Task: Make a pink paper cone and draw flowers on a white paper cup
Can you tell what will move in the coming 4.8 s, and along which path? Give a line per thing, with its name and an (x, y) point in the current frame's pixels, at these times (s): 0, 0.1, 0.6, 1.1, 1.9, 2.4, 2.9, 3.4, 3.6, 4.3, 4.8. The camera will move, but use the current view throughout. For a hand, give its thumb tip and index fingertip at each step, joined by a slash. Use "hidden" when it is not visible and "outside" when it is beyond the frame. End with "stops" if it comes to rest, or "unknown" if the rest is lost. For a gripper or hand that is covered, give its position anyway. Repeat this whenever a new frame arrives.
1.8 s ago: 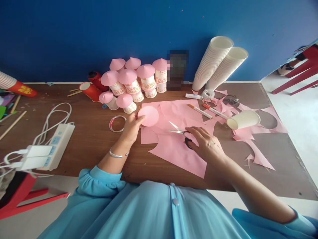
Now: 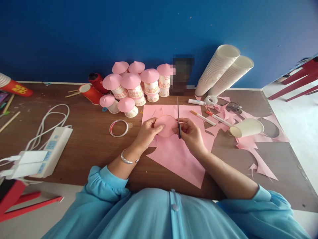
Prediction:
pink paper circle: (166, 126) (165, 126) (158, 120) (160, 122) (163, 126) stops
black-handled scissors: (178, 121) (178, 122) (183, 135) (179, 140) stops
left hand: (166, 126)/(163, 126) (165, 125)/(161, 127) (159, 120)/(156, 123) unknown
right hand: (172, 129)/(176, 122) (172, 130)/(175, 122) (181, 143)/(178, 136) (179, 147)/(175, 140) stops

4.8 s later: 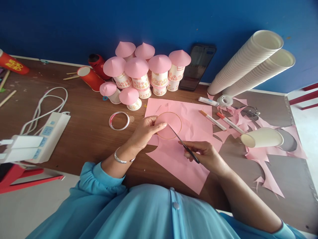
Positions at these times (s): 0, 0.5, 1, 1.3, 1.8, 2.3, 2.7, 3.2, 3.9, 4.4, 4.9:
pink paper circle: (169, 125) (169, 125) (169, 126) (169, 125) (165, 121) (175, 140) (180, 144) (177, 145) (177, 142) (175, 145) (173, 147)
black-handled scissors: (183, 143) (183, 142) (183, 143) (182, 142) (191, 140) (199, 136) (202, 138) stops
left hand: (168, 125)/(161, 130) (168, 124)/(163, 128) (168, 125)/(162, 128) (168, 125)/(163, 128) (165, 120)/(163, 121) (165, 135)/(173, 139) (173, 145)/(175, 137) (178, 136)/(169, 140) (178, 136)/(169, 138) (180, 138)/(170, 140) (181, 138)/(170, 142)
right hand: (182, 153)/(177, 143) (184, 153)/(177, 142) (184, 153)/(177, 142) (183, 152)/(177, 142) (194, 147)/(193, 140) (210, 145)/(206, 137) (194, 155)/(188, 154) (183, 143)/(187, 150) (184, 137)/(185, 151) (181, 140)/(182, 151) (179, 141)/(179, 149)

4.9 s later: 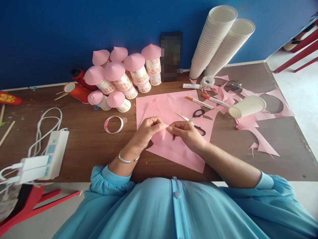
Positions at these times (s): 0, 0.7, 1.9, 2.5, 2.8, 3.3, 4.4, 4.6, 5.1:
pink paper circle: (163, 135) (162, 137) (163, 136) (164, 133) (164, 134) (164, 133) (160, 129) (160, 128) (162, 131)
left hand: (168, 125)/(160, 131) (167, 137)/(170, 134) (169, 139)/(171, 135) (166, 134)/(170, 132) (168, 136)/(170, 131) (165, 133)/(168, 130) (159, 128)/(154, 118) (160, 128)/(155, 118) (163, 131)/(166, 124)
right hand: (166, 127)/(170, 136) (166, 136)/(170, 139) (168, 137)/(171, 140) (171, 132)/(174, 137) (171, 131)/(173, 137) (174, 126)/(176, 137) (170, 132)/(174, 137) stops

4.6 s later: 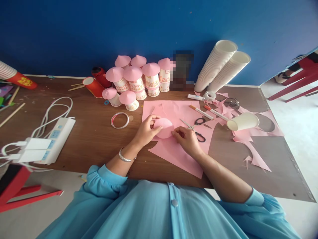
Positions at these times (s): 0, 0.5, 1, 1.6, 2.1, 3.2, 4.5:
pink paper circle: (163, 128) (166, 130) (165, 132) (168, 133) (168, 136) (168, 134) (167, 133)
left hand: (164, 128)/(160, 119) (167, 129)/(170, 125) (168, 135)/(170, 130) (171, 133)/(163, 135) (170, 135)/(164, 130) (173, 136)/(172, 134) (168, 130)/(172, 130)

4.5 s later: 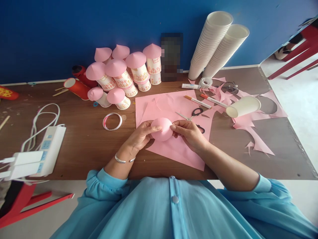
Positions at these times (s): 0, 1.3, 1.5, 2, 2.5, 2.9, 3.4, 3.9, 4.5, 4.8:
left hand: (162, 127)/(168, 125) (166, 129)/(167, 125) (166, 129)/(167, 126) (160, 123)/(164, 126) (168, 136)/(165, 134) (166, 130)/(165, 129) (168, 132)/(163, 134) (166, 129)/(156, 134) (163, 129)/(158, 129) (166, 136)/(163, 135)

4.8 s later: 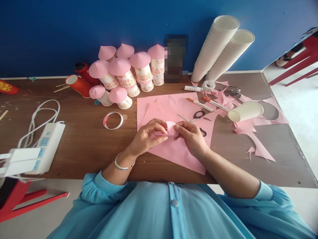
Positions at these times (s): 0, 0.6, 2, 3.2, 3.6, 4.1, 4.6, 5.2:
pink paper circle: (168, 130) (162, 128) (155, 123) stops
white glue stick: (193, 88) (193, 88) (192, 86) (157, 107) (173, 118) (176, 125) (177, 128) (174, 131)
left hand: (168, 137)/(164, 136) (161, 125)/(157, 119) (148, 117)/(150, 113) (156, 109)/(156, 111) (166, 123)/(171, 129) (172, 139)/(167, 131) (172, 143)/(165, 140) (176, 147)/(166, 145)
right hand: (174, 125)/(175, 131) (167, 131)/(174, 138) (193, 89)/(190, 87) (182, 109)/(181, 107) (171, 121)/(166, 120) (173, 127)/(177, 128) (175, 131)/(179, 131) (171, 133)/(175, 134)

